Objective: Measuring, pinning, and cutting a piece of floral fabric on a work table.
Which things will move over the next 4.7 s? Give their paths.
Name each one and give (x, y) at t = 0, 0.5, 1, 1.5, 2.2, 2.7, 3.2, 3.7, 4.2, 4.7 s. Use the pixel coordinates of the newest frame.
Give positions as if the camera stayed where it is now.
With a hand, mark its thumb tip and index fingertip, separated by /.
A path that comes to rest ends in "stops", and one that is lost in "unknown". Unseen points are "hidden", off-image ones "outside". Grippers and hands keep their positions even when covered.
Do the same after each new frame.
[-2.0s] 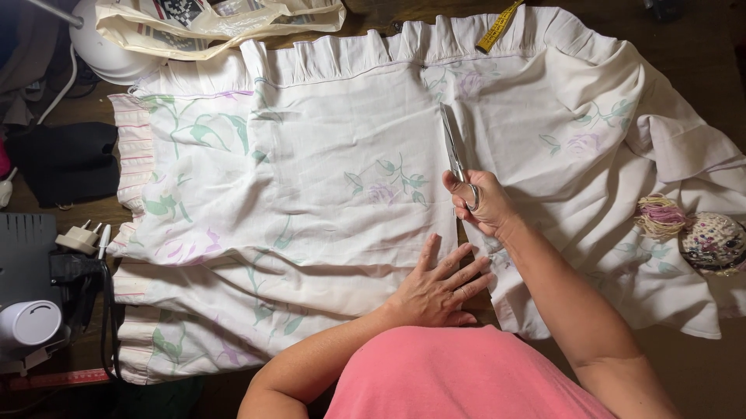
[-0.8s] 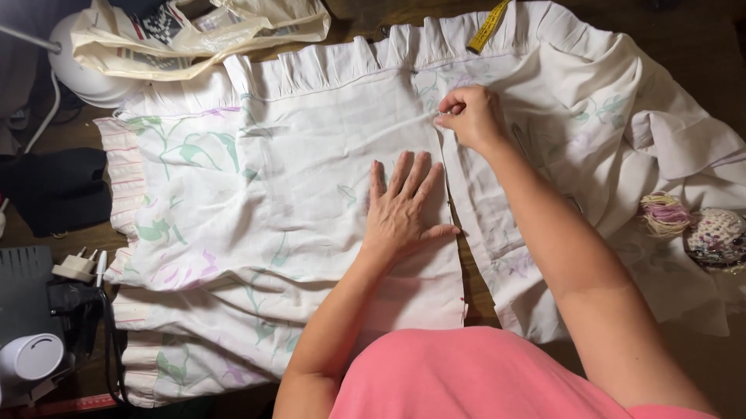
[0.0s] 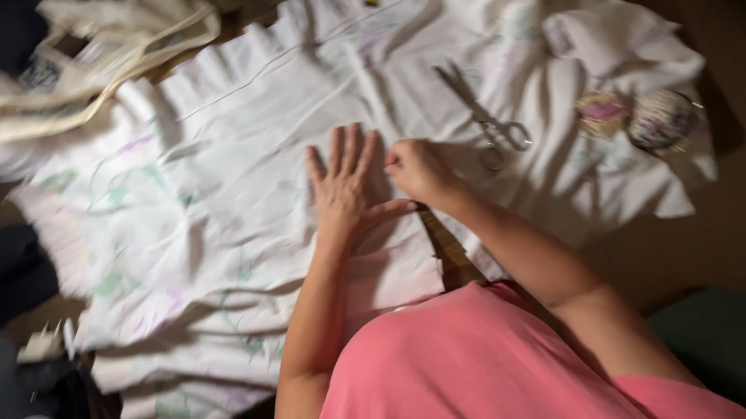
crocheted pincushion with yarn tassel: (657, 120) (657, 120) (657, 120) (657, 120) (657, 120) (657, 120) (673, 127) (667, 125) (656, 142) (662, 135)
white floral fabric with striped header: (268, 209) (268, 209) (268, 209) (268, 209) (248, 214) (264, 226) stops
left hand: (416, 211)/(375, 133) (420, 212)/(376, 135) (417, 209)/(375, 135) (417, 214)/(374, 137) (383, 172)/(340, 107) (416, 236)/(404, 205) (415, 223)/(377, 163) (406, 202)/(375, 153) (669, 117)/(666, 111) (671, 119)/(667, 115)
right hand: (385, 167)/(389, 164) (388, 167)/(392, 165) (387, 170)/(388, 163) (383, 169)/(383, 163) (622, 91)/(626, 88) (681, 106)/(694, 105) (681, 109)/(691, 107) (668, 116)/(675, 117) (661, 118)/(673, 115) (661, 119)/(684, 125)

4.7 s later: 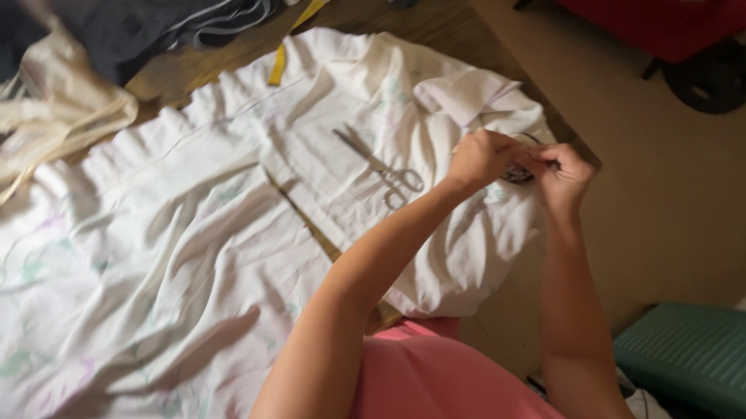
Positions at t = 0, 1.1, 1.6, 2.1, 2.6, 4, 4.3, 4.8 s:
metal scissors: (381, 169) (381, 169) (381, 169) (381, 169) (381, 169) (362, 151) (381, 157) (412, 163)
crocheted pincushion with yarn tassel: (518, 163) (336, 186) (271, 151) stops
white floral fabric with striped header: (169, 285) (152, 330) (155, 328) (153, 325) (159, 311) (150, 295) (138, 294) (123, 297)
left hand: (521, 150)/(520, 147) (331, 297)/(281, 253) (333, 300)/(282, 254) (331, 297)/(283, 256) (315, 324)/(314, 319) (209, 180)/(152, 157) (240, 182)/(187, 144) (259, 212)/(255, 208)
right hand: (516, 150)/(532, 154) (346, 202)/(342, 180) (309, 231)/(304, 222) (299, 225)/(299, 220) (384, 118)/(393, 122) (369, 173)/(366, 161) (387, 191)/(396, 166) (403, 186)/(409, 192)

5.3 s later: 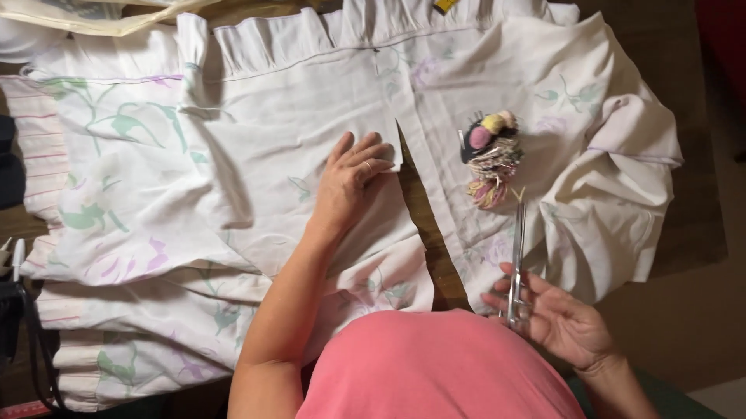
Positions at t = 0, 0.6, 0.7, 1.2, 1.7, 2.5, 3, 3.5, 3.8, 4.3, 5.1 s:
metal scissors: (516, 274) (522, 287) (467, 256) (412, 150) (408, 145) (398, 114) (391, 97) (390, 84) (389, 77) (387, 83) (381, 70)
white floral fabric with striped header: (245, 204) (232, 215) (229, 214) (227, 213) (221, 217) (225, 220) (227, 222) (224, 219) (224, 214) stops
left hand: (386, 169)/(390, 167) (387, 173)/(386, 165) (384, 175)/(383, 164) (386, 176)/(385, 165) (389, 176)/(388, 167) (388, 178)/(388, 168) (389, 180)/(388, 171) (380, 152)/(374, 147) (350, 89)/(311, 33) (357, 90)/(303, 36) (361, 95)/(298, 44)
right hand: (540, 300)/(504, 269) (518, 303)/(495, 279) (470, 282)/(453, 255) (410, 164)/(405, 178) (396, 160)/(407, 177) (383, 125)/(397, 145) (378, 103)/(390, 129) (378, 83)/(385, 114) (382, 83)/(386, 114) (380, 89)/(385, 114) (368, 78)/(381, 106)

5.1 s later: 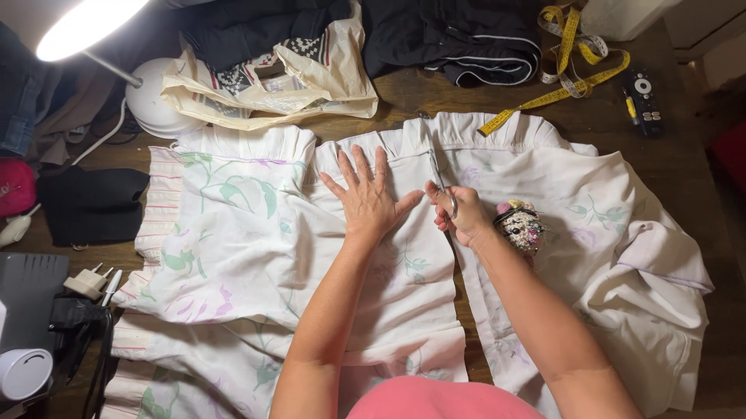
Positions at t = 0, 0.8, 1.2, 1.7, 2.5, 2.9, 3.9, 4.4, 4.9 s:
metal scissors: (438, 175) (438, 165) (438, 153) (433, 151) (492, 122) (519, 147) stops
crocheted pincushion with yarn tassel: (519, 228) (519, 228) (519, 228) (519, 228) (519, 228) (519, 228) (519, 228) (535, 253) (602, 168)
white floral fabric with striped header: (297, 274) (295, 273) (296, 271) (296, 271) (298, 273) (296, 268) (309, 284) stops
left hand: (424, 193)/(379, 150) (424, 194)/(374, 150) (424, 194)/(373, 151) (423, 194)/(372, 151) (418, 198)/(397, 152) (419, 198)/(401, 155) (589, 306)/(593, 274) unknown
right hand: (428, 180)/(435, 202) (422, 173)/(440, 193) (428, 155)/(434, 181) (419, 159)/(434, 179) (509, 157)/(498, 149) (468, 158)/(465, 149) (532, 205)/(541, 211) (497, 247)/(538, 212) (570, 182)/(622, 160)

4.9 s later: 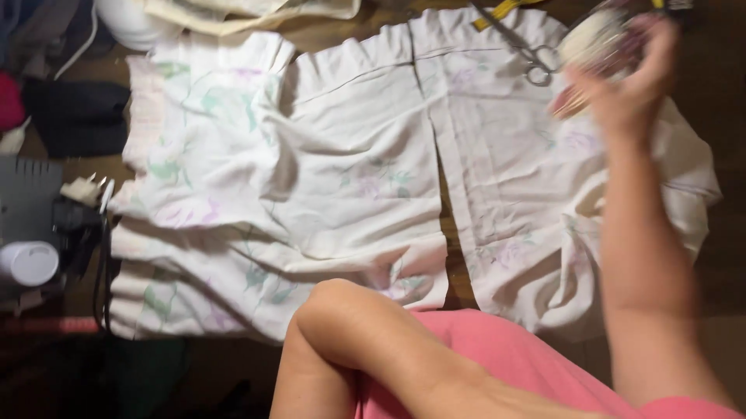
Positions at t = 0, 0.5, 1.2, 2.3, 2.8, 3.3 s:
metal scissors: (519, 44) (519, 44) (503, 31) (538, 82) (565, 85) (735, 202)
crocheted pincushion with yarn tassel: (600, 47) outside outside stops
white floral fabric with striped header: (286, 186) (286, 186) (314, 197) (308, 177) (336, 210) (333, 194)
white floral fabric offcut: (559, 180) (559, 180) (556, 200) (658, 196) (631, 196) (650, 186)
left hand: outside (350, 288)/(324, 267) (347, 195)/(288, 168) (365, 263)/(363, 256) (434, 329)/(426, 284) (333, 317)/(336, 311)
right hand: (564, 69)/(624, 32) (571, 10)/outside (495, 56)/(502, 30) (566, 113)/(584, 93) (591, 114)/(588, 103) (700, 216)/(731, 220)

